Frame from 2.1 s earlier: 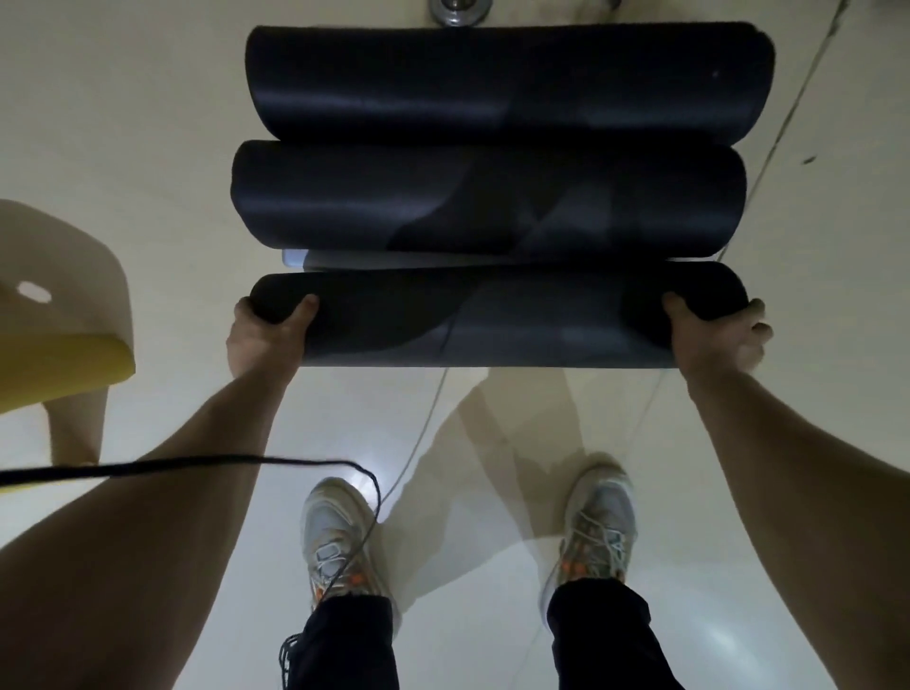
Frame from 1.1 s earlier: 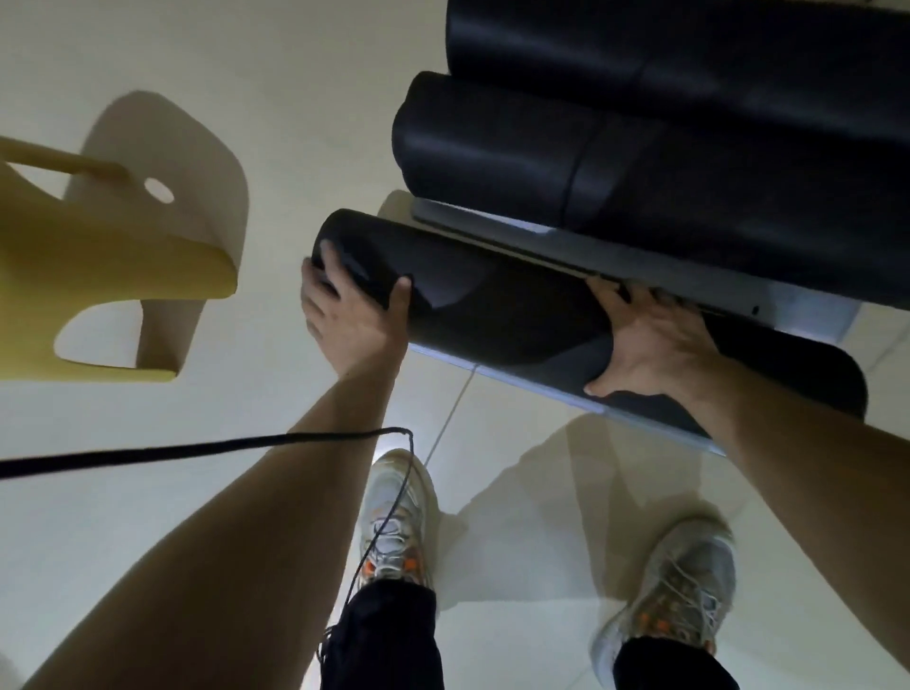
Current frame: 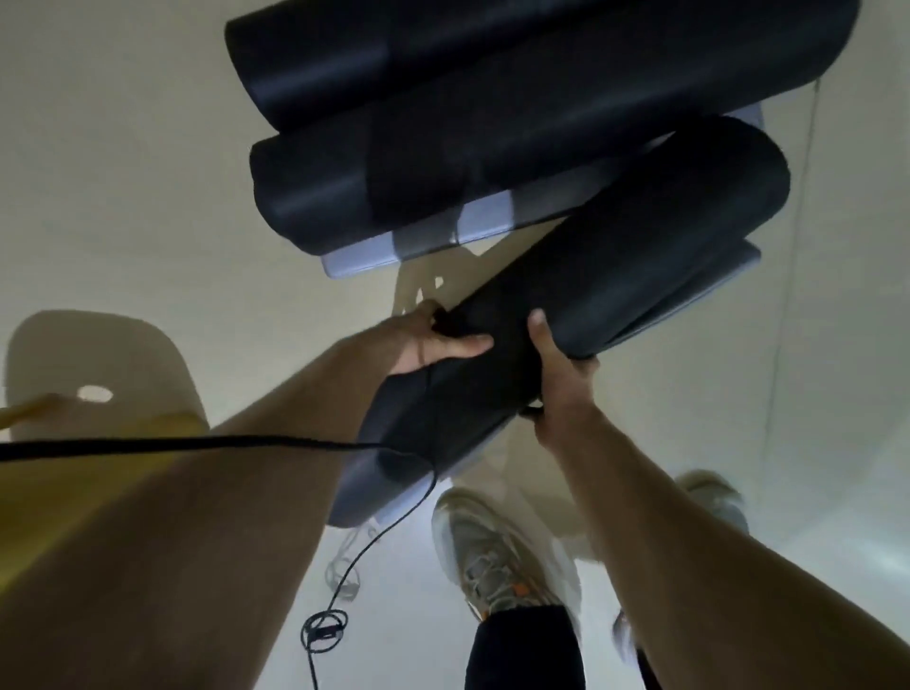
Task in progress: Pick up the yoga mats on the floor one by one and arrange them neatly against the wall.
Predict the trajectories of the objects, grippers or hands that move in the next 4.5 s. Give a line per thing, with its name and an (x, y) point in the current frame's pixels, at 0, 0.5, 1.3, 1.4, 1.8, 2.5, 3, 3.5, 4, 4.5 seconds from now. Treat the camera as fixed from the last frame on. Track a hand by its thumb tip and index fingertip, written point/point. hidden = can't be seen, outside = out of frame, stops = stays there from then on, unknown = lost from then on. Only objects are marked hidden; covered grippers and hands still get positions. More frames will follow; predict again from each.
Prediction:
rolled black yoga mat: (547, 313) (385, 471) hidden outside outside outside outside stops
left hand: (494, 337)/(449, 320) outside/(270, 604) unknown
right hand: (524, 309)/(559, 339) (273, 641)/(403, 493) unknown

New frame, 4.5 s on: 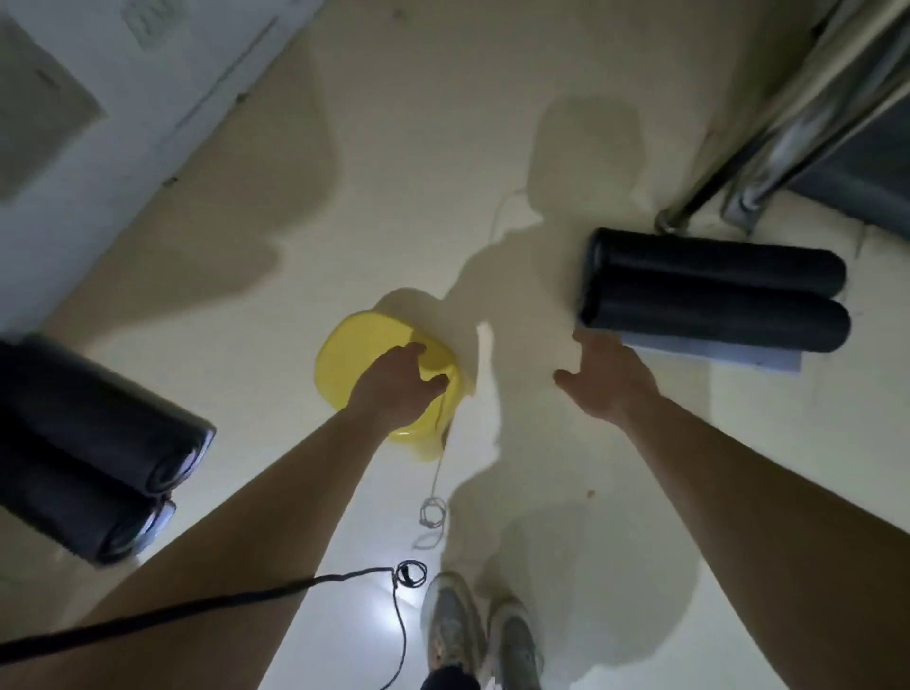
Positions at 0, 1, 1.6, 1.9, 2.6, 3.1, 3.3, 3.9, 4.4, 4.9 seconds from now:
rolled black yoga mat: (715, 310) (715, 310) (720, 318) (727, 323) (732, 332) (734, 352) (735, 352) (739, 358) (730, 309) (473, 413)
left hand: (446, 373)/(421, 341) (732, 302)/(695, 281) (637, 281)/(595, 293) (654, 290)/(605, 294) (738, 341)/(704, 311) (731, 361)/(701, 331) (728, 362)/(705, 327) (741, 363)/(708, 334) (732, 351)/(672, 309) (528, 476)/(388, 456)
right hand: (554, 367)/(581, 328) (863, 348)/(887, 338) (826, 316)/(856, 326) (798, 330)/(855, 322) (773, 314)/(784, 349) (751, 336)/(735, 358) (757, 335)/(741, 363) (762, 342)/(737, 367) (761, 308)/(727, 322) (466, 407)/(478, 385)

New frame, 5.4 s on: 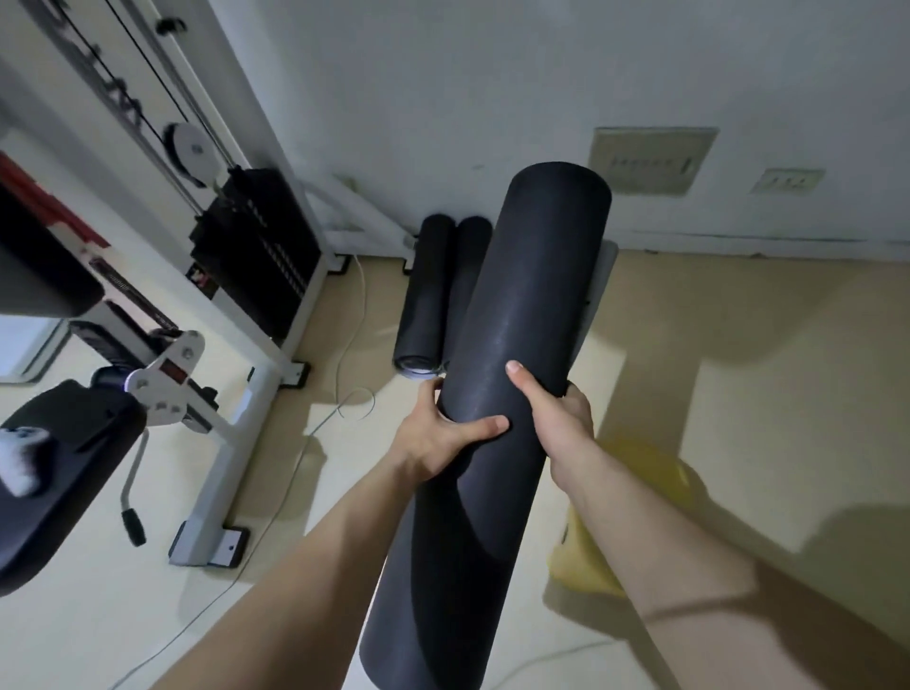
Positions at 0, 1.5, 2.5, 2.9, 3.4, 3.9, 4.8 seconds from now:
rolled black yoga mat: (491, 420) (518, 284) stops
left hand: (512, 424)/(456, 383) (523, 282)/(496, 279) (514, 164)/(497, 164) (580, 79)/(563, 83) outside unknown
right hand: (509, 360)/(533, 371) (515, 274)/(530, 274) (570, 152)/(586, 150) (661, 67)/(700, 71) unknown

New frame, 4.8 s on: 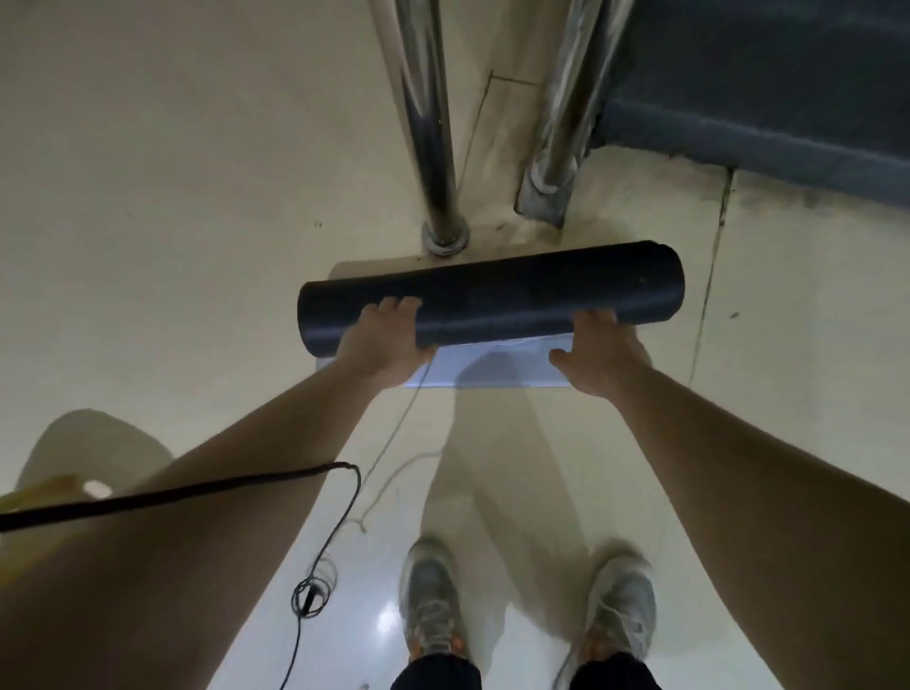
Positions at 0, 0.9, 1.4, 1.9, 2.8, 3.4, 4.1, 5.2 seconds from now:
rolled black yoga mat: (492, 299) (494, 314) (485, 316) (487, 330) (498, 365) (282, 466) hidden outside
left hand: (436, 347)/(412, 303) (390, 323)/(323, 314) (370, 306)/(286, 304) (381, 349)/(355, 288) (468, 391)/(435, 351) (224, 596)/(184, 529) unknown
right hand: (553, 350)/(575, 313) (604, 291)/(678, 276) (572, 308)/(658, 288) (514, 360)/(507, 275) (490, 365)/(490, 378) (216, 543)/(296, 497) unknown

